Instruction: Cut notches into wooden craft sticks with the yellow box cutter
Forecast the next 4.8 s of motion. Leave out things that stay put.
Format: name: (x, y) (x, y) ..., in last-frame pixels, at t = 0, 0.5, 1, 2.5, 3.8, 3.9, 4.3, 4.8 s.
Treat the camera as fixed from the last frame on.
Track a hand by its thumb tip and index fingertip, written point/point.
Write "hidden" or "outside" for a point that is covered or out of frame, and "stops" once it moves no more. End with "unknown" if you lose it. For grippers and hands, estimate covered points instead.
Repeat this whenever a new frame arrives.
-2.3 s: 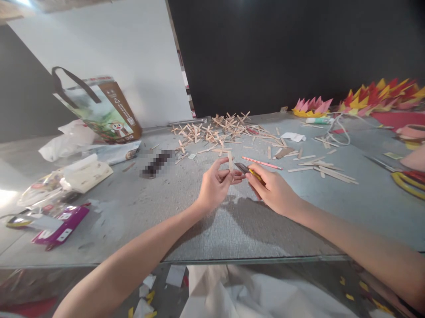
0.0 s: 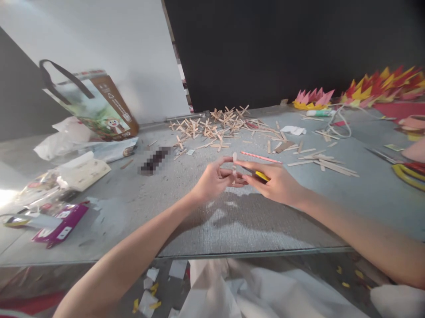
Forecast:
yellow box cutter: (259, 176) (255, 177) (253, 176) (255, 172) (263, 163) (262, 163) (252, 171) (252, 175)
wooden craft stick: (234, 166) (236, 166) (239, 169) (226, 160) (248, 166) (247, 166) (234, 156) (235, 156)
left hand: (243, 174)/(237, 162) (245, 178)/(238, 166) (249, 185)/(241, 170) (236, 166)/(227, 159) (251, 179)/(253, 186) (250, 177)/(249, 184) (238, 166)/(240, 172) (240, 167)/(239, 178)
right hand: (246, 178)/(236, 166) (243, 179)/(235, 174) (240, 178)/(240, 178) (243, 172)/(245, 175) (246, 167)/(253, 174) (247, 166)/(252, 170) (247, 170)/(254, 179) (244, 173)/(254, 182)

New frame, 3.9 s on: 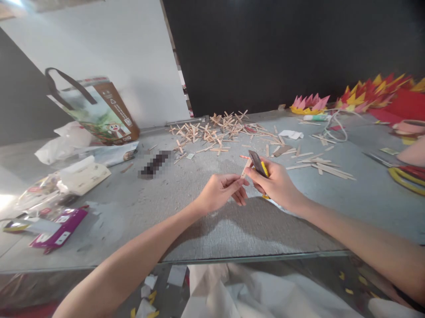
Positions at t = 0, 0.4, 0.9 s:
yellow box cutter: (260, 167) (251, 175) (251, 178)
wooden craft stick: (246, 170) (233, 160) (234, 160)
left hand: (249, 180)/(249, 187) (237, 170)/(239, 176) (239, 171)/(238, 182)
right hand: (246, 170)/(251, 174) (246, 174)/(253, 182) (243, 177)/(253, 186)

